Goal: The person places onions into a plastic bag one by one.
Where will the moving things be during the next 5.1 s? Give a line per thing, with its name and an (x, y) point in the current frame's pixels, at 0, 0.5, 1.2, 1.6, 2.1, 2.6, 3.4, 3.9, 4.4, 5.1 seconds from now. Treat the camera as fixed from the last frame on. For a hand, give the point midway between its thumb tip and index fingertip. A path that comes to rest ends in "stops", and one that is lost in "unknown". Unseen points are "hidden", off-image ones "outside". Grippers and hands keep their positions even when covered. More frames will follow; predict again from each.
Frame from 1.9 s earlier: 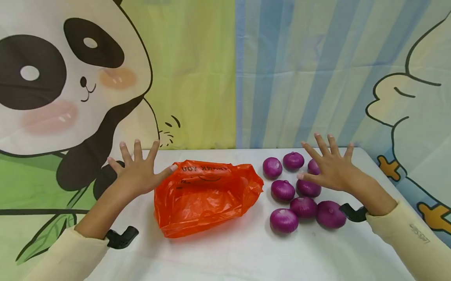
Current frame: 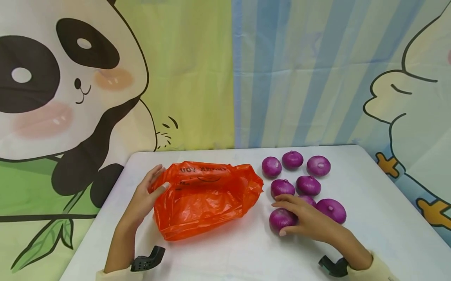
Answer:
purple onion: (282, 221) (278, 220) (281, 210) (295, 185) (282, 173) (256, 158) (210, 154) (194, 174) (197, 189) (204, 201)
red plastic bag: (206, 200) (207, 199) (208, 199) (210, 198) (209, 198) (211, 198) (211, 199) (213, 201) stops
left hand: (162, 174) (162, 176) (162, 175) (166, 174) (166, 174) (167, 174) (168, 174) (172, 175) stops
right hand: (275, 220) (272, 225) (276, 215) (291, 189) (280, 177) (256, 161) (208, 155) (189, 176) (192, 191) (195, 198)

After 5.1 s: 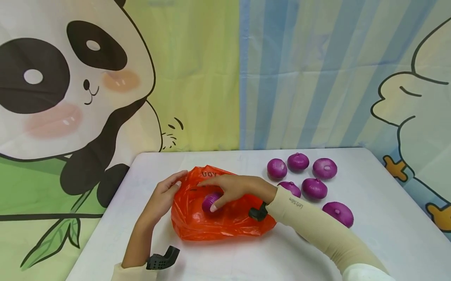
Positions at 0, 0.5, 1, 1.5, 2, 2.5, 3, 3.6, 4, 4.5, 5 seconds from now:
purple onion: (212, 203) (229, 212) stops
right hand: (202, 199) (203, 199) (206, 199) (219, 192) (232, 190) (248, 189) (275, 193) (298, 211) (308, 217) (305, 221) (302, 226)

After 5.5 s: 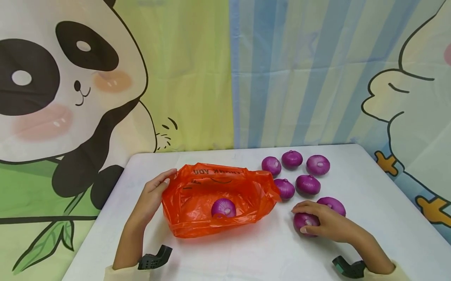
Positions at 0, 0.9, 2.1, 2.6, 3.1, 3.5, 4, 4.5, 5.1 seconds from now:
purple onion: (307, 222) (305, 210) (266, 187) (244, 175) (223, 172) (212, 180) (204, 195) (203, 200) (193, 209)
right hand: (294, 223) (298, 208) (260, 185) (238, 172) (215, 171) (202, 180) (192, 195) (192, 200) (194, 201)

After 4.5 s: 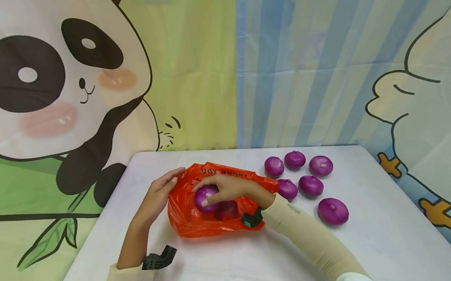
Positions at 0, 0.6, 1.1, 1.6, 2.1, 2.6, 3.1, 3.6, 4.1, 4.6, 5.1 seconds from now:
purple onion: (207, 199) (197, 209) stops
left hand: (179, 174) (179, 174) (177, 174) (173, 173) (170, 172) (169, 172) unknown
right hand: (195, 199) (197, 200) (207, 201) (214, 201) (226, 188) (243, 179) (266, 178) (283, 184) (299, 193) (308, 199) (328, 196)

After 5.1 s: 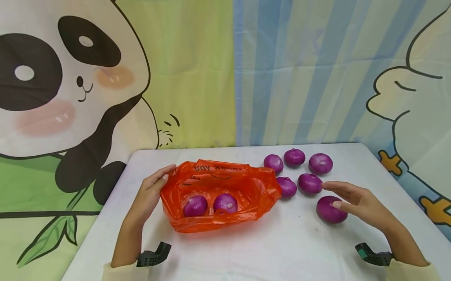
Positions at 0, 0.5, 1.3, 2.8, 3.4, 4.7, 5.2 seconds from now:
purple onion: (331, 210) (331, 210) (330, 210) (315, 193) (295, 183) (233, 170) (221, 176)
right hand: (326, 194) (329, 198) (324, 204) (312, 185) (294, 176) (229, 165) (214, 173)

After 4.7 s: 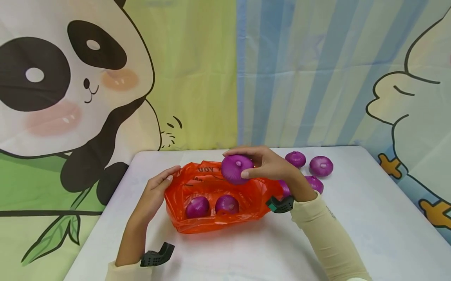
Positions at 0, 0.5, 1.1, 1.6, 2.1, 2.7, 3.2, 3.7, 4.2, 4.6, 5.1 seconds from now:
purple onion: (237, 169) (224, 176) (222, 184) (224, 180) (212, 189) stops
right hand: (232, 166) (217, 173) (212, 184) (216, 179) (219, 178) (235, 166) (250, 166) (271, 167) (289, 172) (304, 175) (316, 178)

